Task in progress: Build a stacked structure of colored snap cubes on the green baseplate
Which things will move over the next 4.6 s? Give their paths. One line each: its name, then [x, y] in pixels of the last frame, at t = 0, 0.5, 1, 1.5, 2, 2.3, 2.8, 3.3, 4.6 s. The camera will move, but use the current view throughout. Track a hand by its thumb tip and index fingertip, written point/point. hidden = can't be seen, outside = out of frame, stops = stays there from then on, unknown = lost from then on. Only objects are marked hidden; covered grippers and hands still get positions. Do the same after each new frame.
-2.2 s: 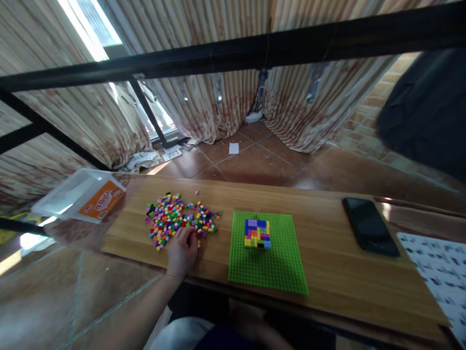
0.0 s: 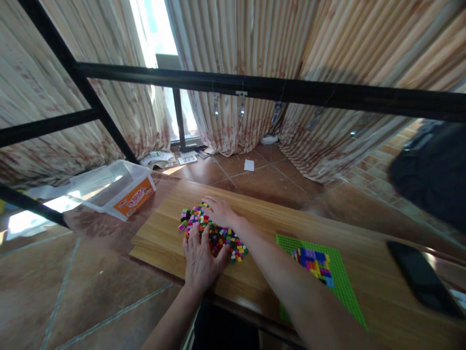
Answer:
dark purple snap cube: hidden hidden hidden hidden hidden hidden [250, 254] [335, 284] [307, 256]
left hand: [225, 244]/[209, 226] [222, 242]/[210, 226] [210, 238]/[206, 227] stops
right hand: [203, 208]/[200, 202] [218, 226]/[213, 223] [263, 260]/[257, 255] [248, 264]/[246, 265] [252, 265]/[246, 259] [244, 260]/[241, 257] [250, 259]/[245, 258] [342, 291]/[335, 281] [311, 258]/[303, 256]

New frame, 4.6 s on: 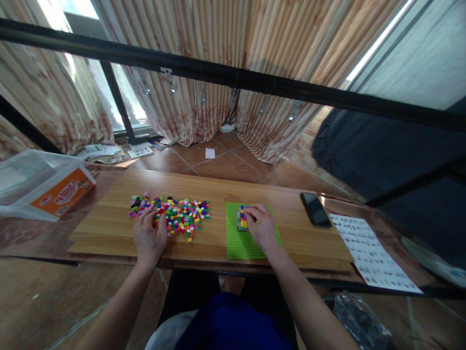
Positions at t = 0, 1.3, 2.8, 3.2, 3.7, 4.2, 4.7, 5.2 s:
purple snap cube: hidden hidden hidden hidden hidden hidden [187, 216] [210, 240]
left hand: [164, 216]/[160, 212] [164, 217]/[161, 213] [155, 218]/[159, 213] [152, 218]/[158, 213] [153, 219]/[158, 214] [155, 218]/[158, 214] [154, 218]/[156, 213] [206, 246]/[207, 240]
right hand: [245, 212]/[241, 213] [266, 219]/[262, 212] [198, 230]/[196, 231] [196, 227]/[192, 226] [190, 221]/[189, 220] [183, 221]/[188, 219] [187, 216]/[184, 221] [212, 242]/[207, 242]

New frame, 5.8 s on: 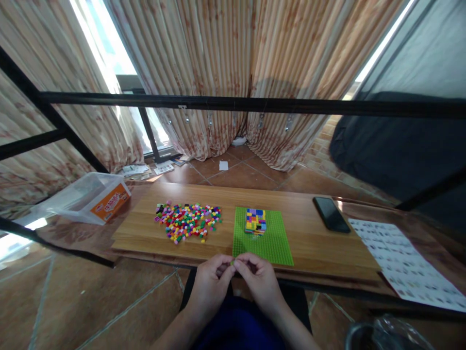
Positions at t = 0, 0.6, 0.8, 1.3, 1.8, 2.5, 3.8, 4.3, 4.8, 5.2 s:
purple snap cube: [233, 262] [268, 230] [263, 222] [252, 213] [249, 215] hidden hidden hidden hidden hidden
left hand: [237, 267]/[238, 265] [227, 253]/[226, 252] [226, 250]/[226, 248] [224, 248]/[226, 245] [224, 248]/[226, 246] [224, 248]/[226, 246] [234, 246]/[235, 243] [234, 249]/[238, 244] [233, 250]/[238, 247] [233, 251]/[238, 248]
right hand: [235, 263]/[232, 268] [269, 230]/[266, 231] [264, 222]/[263, 222] [252, 215]/[248, 217] [251, 216]/[247, 218] [251, 219]/[247, 221] [257, 218]/[254, 213] [255, 217]/[253, 212] [259, 220]/[255, 219] [260, 217]/[256, 217]

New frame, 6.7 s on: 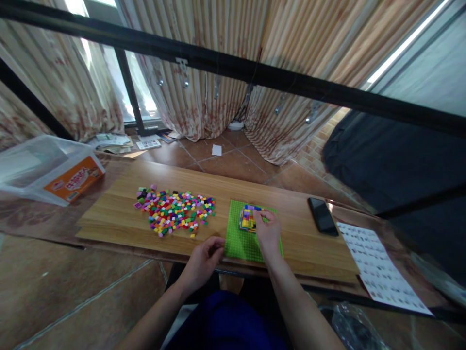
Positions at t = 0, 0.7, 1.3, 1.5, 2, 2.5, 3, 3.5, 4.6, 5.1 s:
green snap cube: hidden hidden hidden hidden hidden [185, 204] [224, 227] [241, 247] [273, 231] [253, 215]
pink snap cube: hidden hidden hidden hidden hidden [172, 222] [218, 227] [235, 248] [210, 233] [209, 234]
left hand: [224, 250]/[228, 247] [158, 235]/[155, 228] [161, 238]/[161, 230] [161, 237]/[162, 229] [161, 236]/[161, 228] [173, 228]/[172, 224] [223, 232]/[220, 229] [245, 253]/[241, 252] [217, 235]/[209, 236] [212, 237]/[210, 238]
right hand: [257, 210]/[255, 214] [208, 223]/[202, 223] [183, 203]/[182, 202] [185, 204]/[181, 204] [189, 207]/[185, 207] [186, 207]/[183, 204] [226, 231]/[223, 223] [244, 250]/[240, 247] [279, 231]/[278, 228] [256, 215]/[256, 213]

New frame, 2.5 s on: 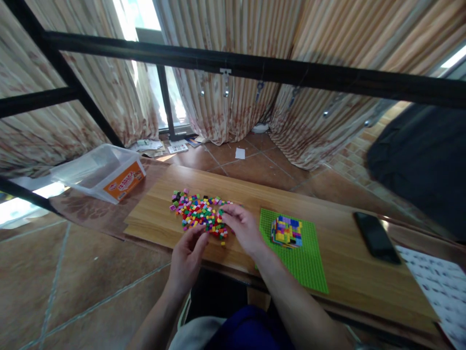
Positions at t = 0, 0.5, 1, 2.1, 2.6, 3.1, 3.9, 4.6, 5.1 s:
green snap cube: [221, 211] [263, 240] [283, 266] [318, 250] [290, 227] [290, 226] hidden hidden hidden
pink snap cube: [207, 228] [257, 240] [276, 266] [243, 243] stops
left hand: [208, 235]/[206, 230] [263, 247]/[257, 242] [288, 274]/[282, 271] [252, 247]/[240, 246] [245, 247]/[241, 248] stops
right hand: [222, 215]/[218, 211] [266, 246]/[261, 236] [288, 270]/[282, 265] [328, 253]/[324, 247] [293, 228]/[293, 226] [291, 228]/[289, 226] [293, 229]/[289, 225] [291, 227]/[288, 224] [302, 225]/[302, 218]

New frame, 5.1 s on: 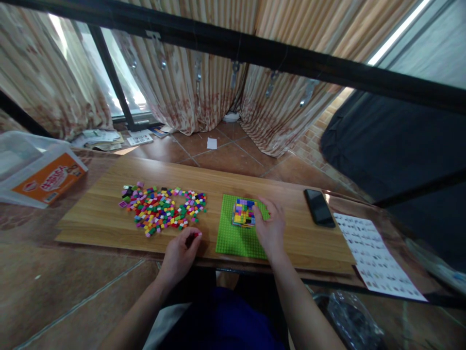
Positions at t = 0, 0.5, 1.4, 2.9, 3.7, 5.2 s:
pink snap cube: [200, 234] [200, 234] [199, 240] [217, 253] hidden hidden
left hand: [202, 236]/[201, 237] [202, 236]/[201, 238] [204, 242]/[200, 241] [205, 251]/[202, 248] [203, 259]/[203, 256] [131, 218]/[137, 213]

